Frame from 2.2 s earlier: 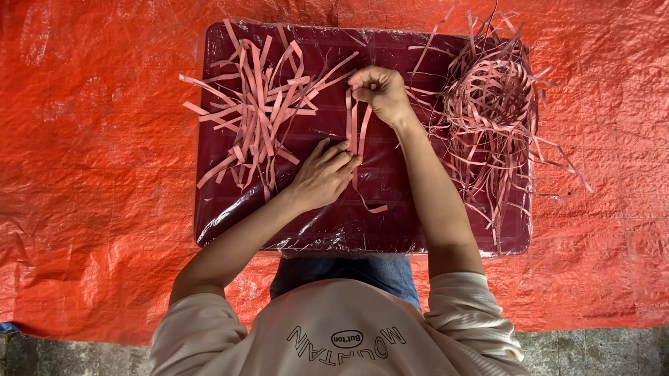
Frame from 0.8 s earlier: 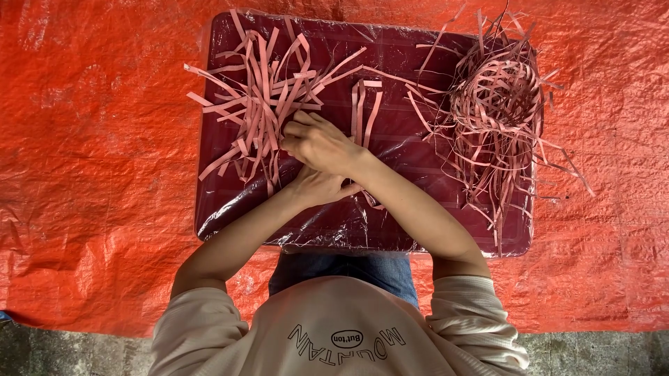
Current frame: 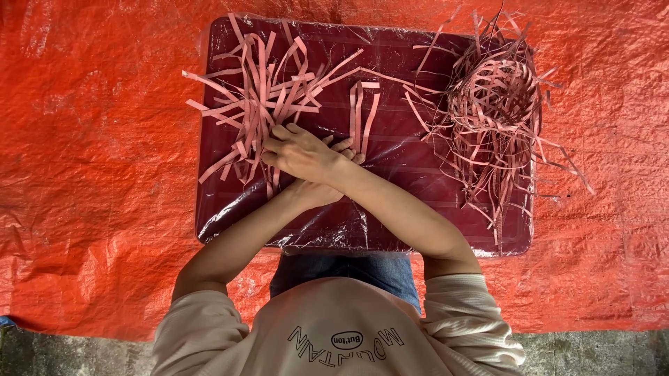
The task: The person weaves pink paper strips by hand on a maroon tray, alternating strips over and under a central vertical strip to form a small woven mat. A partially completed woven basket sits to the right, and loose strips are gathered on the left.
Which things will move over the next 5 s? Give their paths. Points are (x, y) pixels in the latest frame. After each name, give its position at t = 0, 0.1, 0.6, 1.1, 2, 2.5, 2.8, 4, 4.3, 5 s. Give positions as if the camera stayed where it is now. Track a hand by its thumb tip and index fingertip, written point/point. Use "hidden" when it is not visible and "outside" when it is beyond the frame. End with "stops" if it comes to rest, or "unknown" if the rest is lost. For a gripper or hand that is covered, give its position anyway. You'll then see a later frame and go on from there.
straight pink paper strip: hidden hidden hidden (369, 106) (381, 124) (383, 135) (382, 141) (374, 149) (369, 150) (367, 155)
right hand: (271, 158)/(278, 162) (273, 159)/(280, 162) (282, 137)/(295, 132) (365, 110)/(356, 97) (373, 104)/(369, 89) (359, 133)/(351, 131) (364, 144)/(351, 126) (378, 150)/(368, 148) (374, 147)/(365, 153) (372, 161)/(369, 155)

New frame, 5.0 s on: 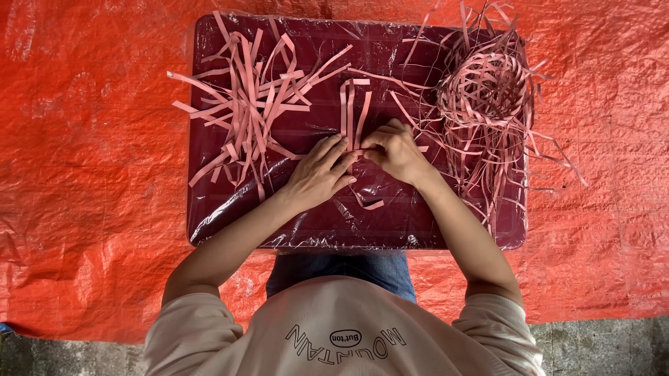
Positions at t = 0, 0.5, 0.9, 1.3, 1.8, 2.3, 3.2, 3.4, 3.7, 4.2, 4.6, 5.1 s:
right hand: (364, 158)/(361, 152) (361, 153)/(359, 153) (362, 153)/(356, 152) (357, 140)/(354, 133) (356, 153)/(356, 143) (356, 157)/(356, 152) (350, 210)/(357, 195) (357, 201)/(357, 196) (352, 205)/(353, 196) (349, 211)/(355, 210) (370, 155)/(369, 141) (388, 138)/(388, 124)

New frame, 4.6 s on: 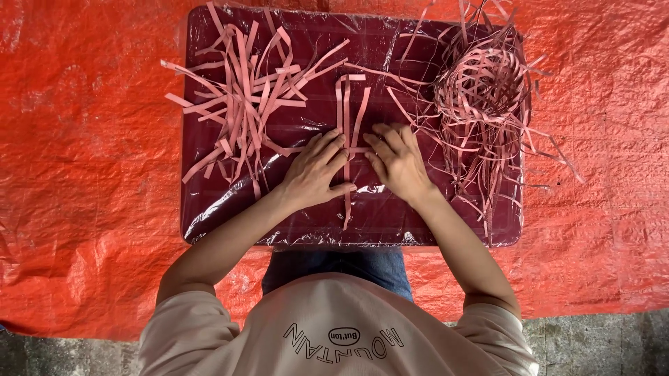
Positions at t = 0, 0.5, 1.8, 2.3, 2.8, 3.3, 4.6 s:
right hand: (366, 152)/(365, 138) (384, 135)/(384, 121) (352, 155)/(350, 147) (348, 161)/(350, 149) (347, 161)/(351, 149) (347, 159)/(354, 149) (259, 148)/(269, 135)

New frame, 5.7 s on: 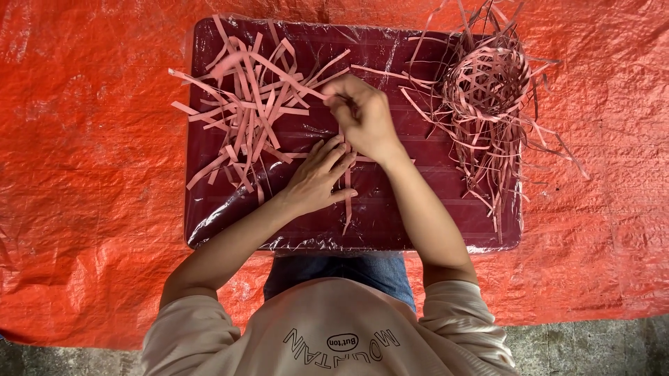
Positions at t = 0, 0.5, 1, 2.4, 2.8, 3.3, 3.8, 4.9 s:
pink paper strip with a bent tip: (298, 85) (357, 105) (354, 117) (340, 104) (351, 94) (403, 71) (353, 124) (354, 147)
pink paper strip with a folded end: (342, 116) (342, 116) (342, 116) (327, 114) (335, 118) stops
right hand: (333, 103)/(320, 97) (368, 113)/(358, 114) (360, 121)/(349, 120) (340, 102)/(330, 102) (352, 93)/(342, 92) (405, 75)/(398, 73) (361, 121)/(351, 116) (359, 162)/(365, 144)

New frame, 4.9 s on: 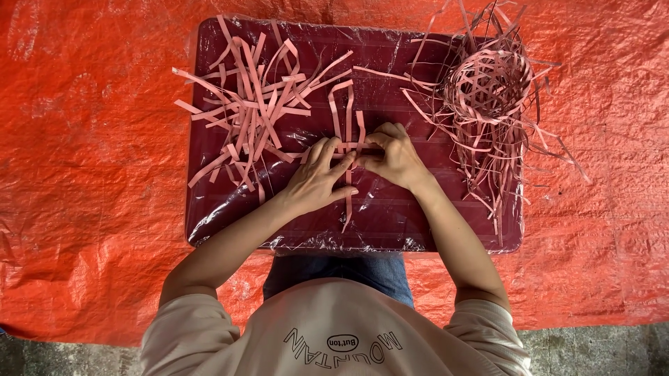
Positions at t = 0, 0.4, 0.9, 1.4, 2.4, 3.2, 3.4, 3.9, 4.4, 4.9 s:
pink paper strip with a bent tip: (355, 146) (358, 149) (358, 150) (360, 152) (359, 157) (359, 159) stops
right hand: (360, 162)/(366, 144) (355, 172)/(364, 148) (350, 170)/(363, 150) (353, 172)/(368, 151) (359, 173)/(366, 156) (360, 173)/(366, 159) (361, 176)/(362, 160) (356, 179)/(358, 160) stops

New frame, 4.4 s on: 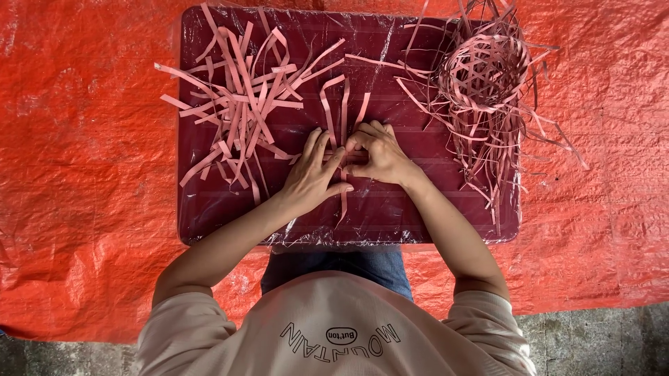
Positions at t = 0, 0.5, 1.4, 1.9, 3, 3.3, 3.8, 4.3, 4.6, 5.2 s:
left hand: (352, 187)/(341, 153) (350, 189)/(337, 154) (350, 187)/(338, 155) (347, 187)/(334, 156) (339, 170)/(333, 158) stops

